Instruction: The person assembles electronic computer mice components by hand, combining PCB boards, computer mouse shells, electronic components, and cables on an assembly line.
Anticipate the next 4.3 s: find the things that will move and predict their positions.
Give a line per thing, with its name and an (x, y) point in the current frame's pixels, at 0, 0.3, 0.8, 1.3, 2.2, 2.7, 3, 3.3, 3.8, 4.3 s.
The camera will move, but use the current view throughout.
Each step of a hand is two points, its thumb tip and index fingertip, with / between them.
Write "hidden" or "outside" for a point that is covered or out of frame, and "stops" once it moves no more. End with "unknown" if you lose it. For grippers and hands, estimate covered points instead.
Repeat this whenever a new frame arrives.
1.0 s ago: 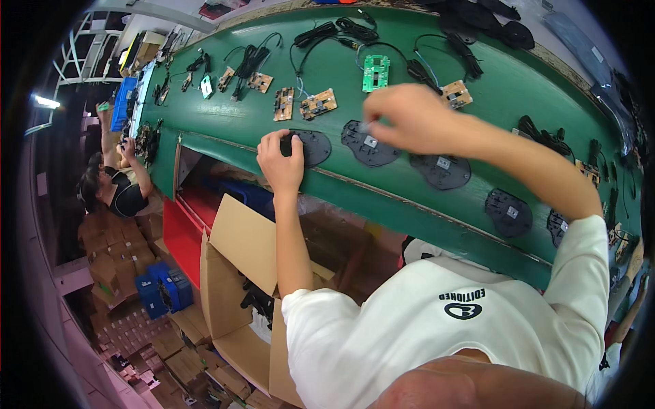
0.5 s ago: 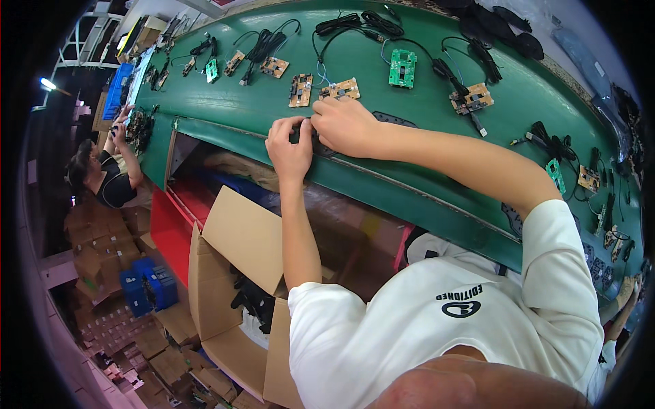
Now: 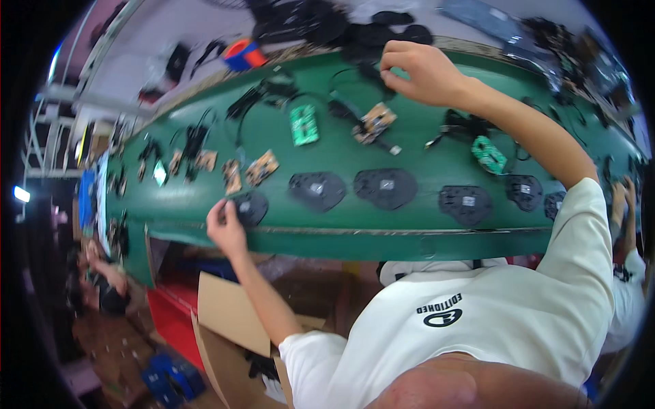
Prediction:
black mouse base shell: (416, 36) (416, 36) (427, 49) (380, 56) (247, 184) (200, 215) (215, 202) (216, 199) stops
left hand: (229, 201)/(224, 199) (216, 143)/(214, 139) (428, 65)/(418, 35) (378, 77)/(372, 37) (260, 200)/(232, 173) (199, 222)/(188, 205) (201, 201)/(193, 190) (211, 201)/(198, 194) (316, 170)/(324, 158) (208, 188)/(205, 189)
right hand: (387, 75)/(390, 70) (455, 44)/(455, 34) (426, 50)/(425, 27) (444, 19)/(442, 10) (439, 35)/(432, 22) (445, 26)/(447, 21) (451, 25)/(455, 22) (431, 24)/(432, 18) (337, 186)/(330, 174) (439, 143)/(430, 125)

